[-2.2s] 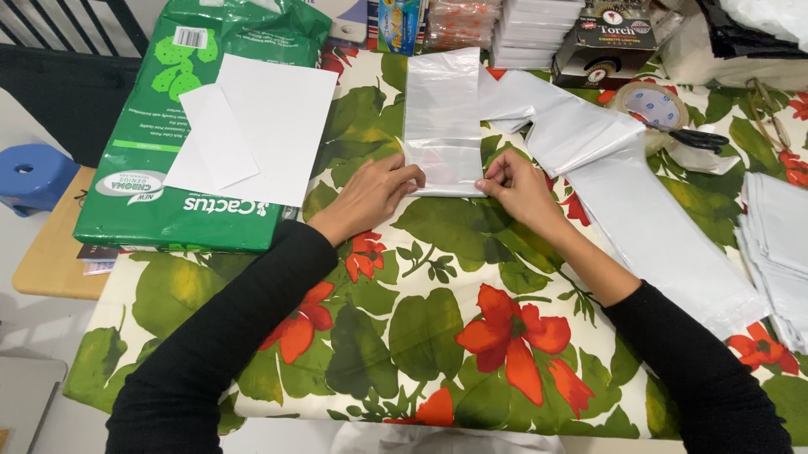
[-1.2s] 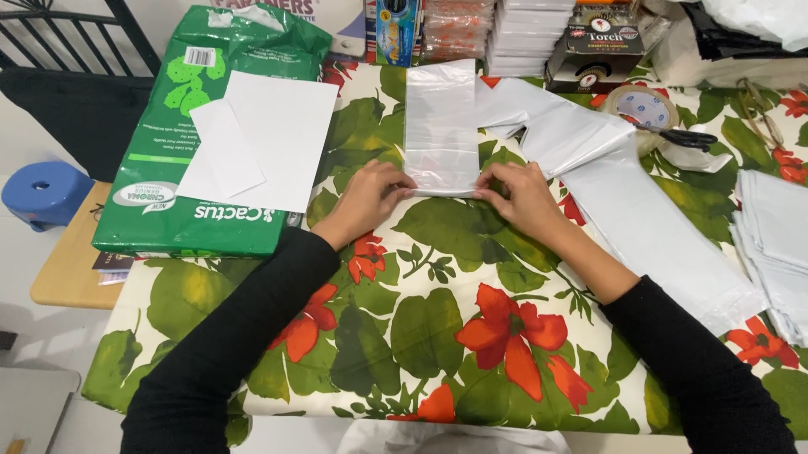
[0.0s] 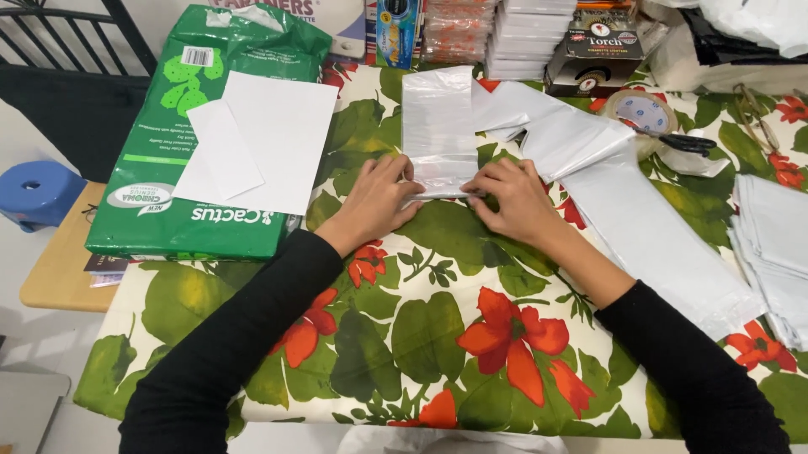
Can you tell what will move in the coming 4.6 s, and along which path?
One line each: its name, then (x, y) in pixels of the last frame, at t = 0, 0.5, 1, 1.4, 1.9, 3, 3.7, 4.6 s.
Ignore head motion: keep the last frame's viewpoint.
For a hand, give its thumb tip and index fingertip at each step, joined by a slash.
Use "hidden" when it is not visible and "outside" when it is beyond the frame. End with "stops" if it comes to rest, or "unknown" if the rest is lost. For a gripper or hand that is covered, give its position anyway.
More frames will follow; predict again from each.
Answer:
long folded white plastic bag: (439, 135) (441, 134) (442, 135) (439, 130) (467, 192) (470, 196) (492, 198) (482, 206)
left hand: (418, 205)/(417, 194) (411, 193)/(416, 181) (414, 183)/(410, 183) (411, 180)/(407, 179) (469, 209)/(471, 197) (486, 208)/(479, 176) (478, 235)/(475, 193) (468, 255)/(443, 247)
right hand: (471, 199)/(469, 192) (477, 192)/(477, 186) (477, 187)/(476, 179) (446, 190)/(440, 178) (497, 255)/(478, 151) (460, 237)/(470, 212) (506, 228)/(501, 211) (525, 242)/(520, 236)

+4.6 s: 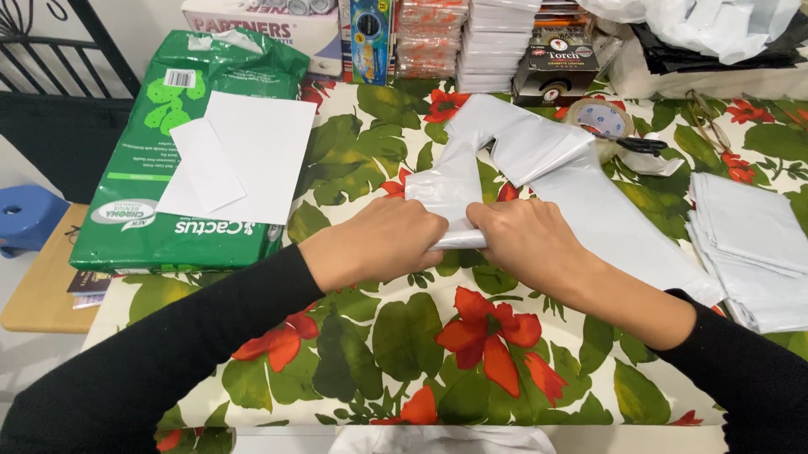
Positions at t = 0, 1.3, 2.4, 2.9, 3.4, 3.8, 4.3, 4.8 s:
long folded white plastic bag: (451, 208) (462, 232) (459, 220) (464, 237) (465, 238) (486, 244) (466, 228) (417, 121)
left hand: (439, 253)/(416, 248) (429, 272)/(425, 268) (474, 256)/(449, 243) (483, 269)/(463, 252) (472, 253)/(457, 253) (482, 309)/(448, 349) (395, 207)/(477, 220) (408, 38)/(419, 62)
right hand: (492, 240)/(487, 234) (506, 253)/(503, 230) (474, 247)/(464, 226) (497, 249)/(490, 243) (493, 251)/(486, 240) (540, 202)/(529, 203) (541, 201)/(539, 208) (436, 186)/(428, 181)

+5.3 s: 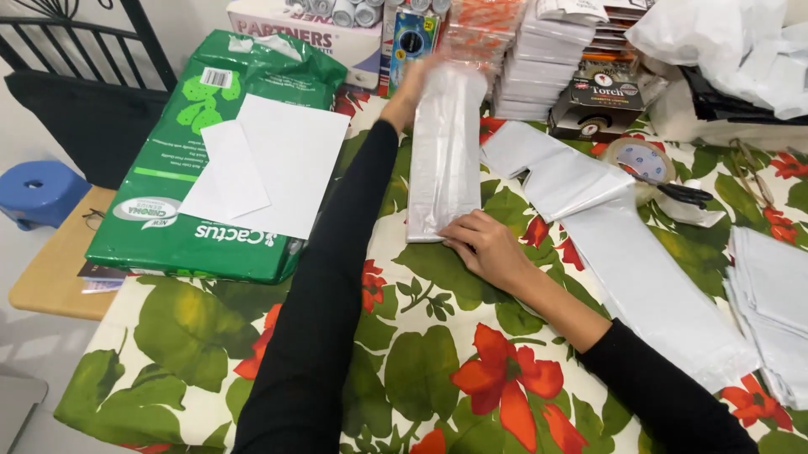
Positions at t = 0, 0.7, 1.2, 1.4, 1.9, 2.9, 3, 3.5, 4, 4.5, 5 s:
long folded white plastic bag: (444, 158) (438, 172) (444, 183) stops
left hand: (447, 49)/(460, 64) (427, 248)/(425, 243) (424, 257)/(423, 243) (412, 255)/(414, 246) (418, 256)/(418, 248) (413, 260)/(407, 252) (416, 260)/(408, 252) (414, 250)/(403, 252) (414, 246)/(400, 250) (420, 246)/(432, 253) (420, 249)/(432, 248)
right hand: (445, 241)/(439, 235) (445, 245)/(443, 240) (470, 259)/(470, 250) (474, 263)/(474, 253) (473, 265)/(472, 259) (478, 263)/(474, 259) (479, 263)/(475, 258) (477, 255)/(480, 255) (478, 248)/(480, 244) (496, 225)/(497, 226) (480, 250)/(480, 247)

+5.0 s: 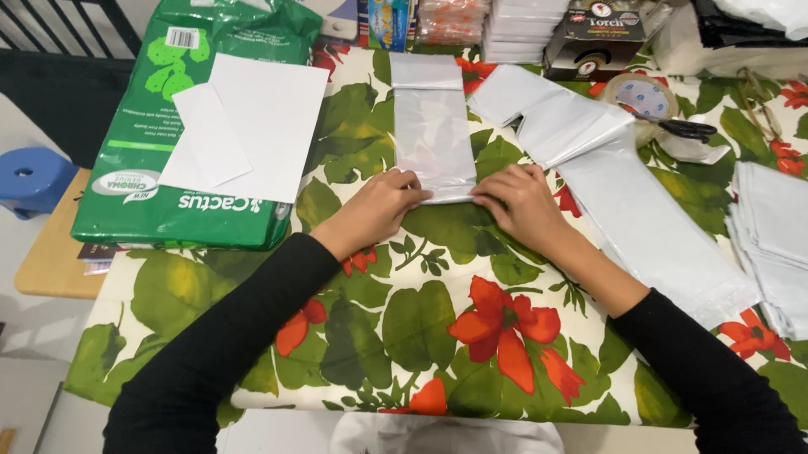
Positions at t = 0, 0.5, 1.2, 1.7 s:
right hand: (474, 200)/(474, 197) (479, 191)/(475, 190) (498, 215)/(492, 173) (489, 217)/(486, 172)

